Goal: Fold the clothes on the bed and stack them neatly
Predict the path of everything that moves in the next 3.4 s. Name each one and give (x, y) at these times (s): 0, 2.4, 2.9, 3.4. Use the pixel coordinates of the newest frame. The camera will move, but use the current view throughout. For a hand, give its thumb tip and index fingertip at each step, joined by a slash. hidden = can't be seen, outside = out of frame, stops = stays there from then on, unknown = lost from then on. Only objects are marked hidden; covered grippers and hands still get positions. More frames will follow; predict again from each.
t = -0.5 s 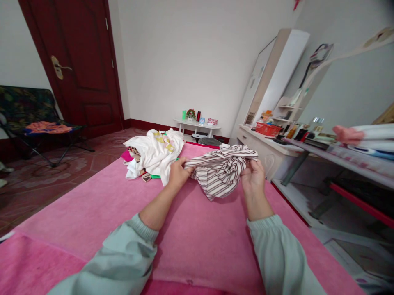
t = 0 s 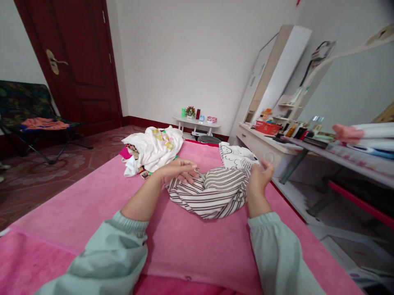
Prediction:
brown and white striped T-shirt: (211, 192) (214, 174) (200, 170) (202, 171)
left hand: (196, 168)/(199, 170) (195, 176)/(196, 163) (172, 147)/(174, 147) (194, 160)/(192, 144)

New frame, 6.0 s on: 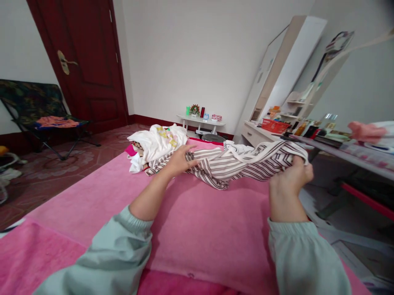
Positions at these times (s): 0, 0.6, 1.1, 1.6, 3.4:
brown and white striped T-shirt: (229, 166) (239, 190) (233, 191) (211, 179) (218, 231)
left hand: (196, 162)/(195, 147) (224, 180)/(222, 178) (208, 177)/(212, 172) (163, 150)/(163, 141) (166, 172)/(175, 169)
right hand: (291, 157)/(295, 158) (281, 149)/(286, 149) (287, 144)/(293, 144) (285, 152)/(292, 152) (285, 208)/(271, 196)

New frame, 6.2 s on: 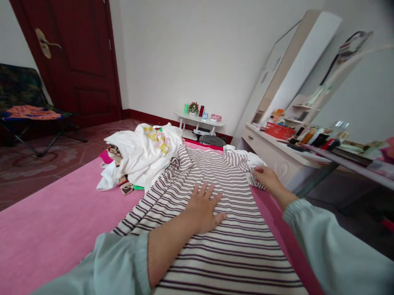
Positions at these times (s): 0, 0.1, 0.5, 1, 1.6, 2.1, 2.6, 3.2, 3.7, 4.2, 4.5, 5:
brown and white striped T-shirt: (212, 217) (211, 212) (205, 197) (207, 197) (197, 218) (197, 218) (197, 218) (197, 218) (197, 208) (195, 206) (191, 208) (191, 208)
pile of mostly white clothes: (142, 154) (142, 154) (142, 154) (142, 154) (142, 154) (146, 149) (146, 150) (143, 145) (130, 148) stops
left hand: (229, 215)/(223, 195) (229, 214)/(223, 194) (229, 212)/(223, 193) (228, 216)/(229, 200) (206, 187)/(211, 186) (149, 175)/(154, 158) (151, 173)/(159, 158) (138, 168)/(148, 163) (190, 175)/(190, 157) (154, 130)/(152, 124) (176, 154)/(178, 154) (161, 177)/(164, 178)

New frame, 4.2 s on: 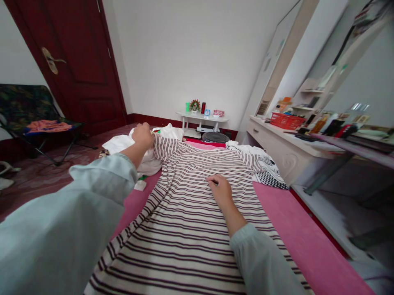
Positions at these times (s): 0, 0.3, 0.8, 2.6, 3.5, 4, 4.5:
brown and white striped T-shirt: (197, 205) (195, 207) (195, 207) (197, 214) (201, 222) (204, 230) (205, 220)
left hand: (152, 133)/(150, 127) (174, 154)/(176, 154) (160, 179)/(164, 180) (153, 174)/(155, 172) (109, 238)/(99, 237) (92, 242)/(77, 246) (180, 197)/(178, 195)
right hand: (211, 181)/(206, 181) (211, 181)/(206, 181) (209, 194)/(205, 187) (258, 204)/(253, 204) outside outside (287, 246)/(296, 255)

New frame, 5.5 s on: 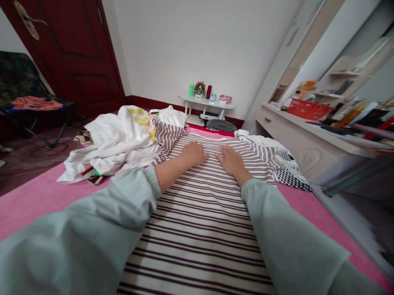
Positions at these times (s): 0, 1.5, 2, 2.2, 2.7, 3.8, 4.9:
brown and white striped T-shirt: (203, 197) (195, 210) (195, 210) (192, 210) (211, 213) (229, 230) (220, 194)
left hand: (208, 153)/(201, 146) (189, 174)/(185, 165) (167, 145)/(158, 145) (164, 133)/(161, 138) (223, 161)/(223, 157) outside (209, 175)/(202, 161)
right hand: (217, 153)/(222, 145) (208, 170)/(211, 161) (208, 170)/(210, 161) (207, 169)/(210, 161) (216, 168)/(219, 155) (214, 162)/(213, 158) (219, 151)/(223, 144)

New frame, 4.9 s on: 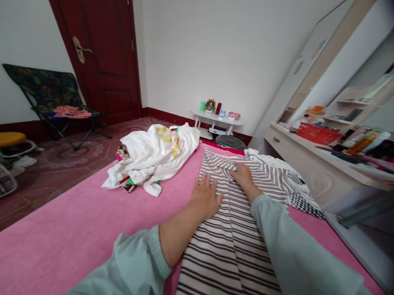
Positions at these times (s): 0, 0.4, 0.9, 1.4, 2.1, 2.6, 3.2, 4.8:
brown and white striped T-shirt: (233, 213) (234, 214) (235, 214) (231, 214) (239, 241) (239, 250) (244, 258) (243, 233)
right hand: (231, 170)/(235, 163) (239, 162)/(241, 164) (238, 164)/(237, 160) unknown

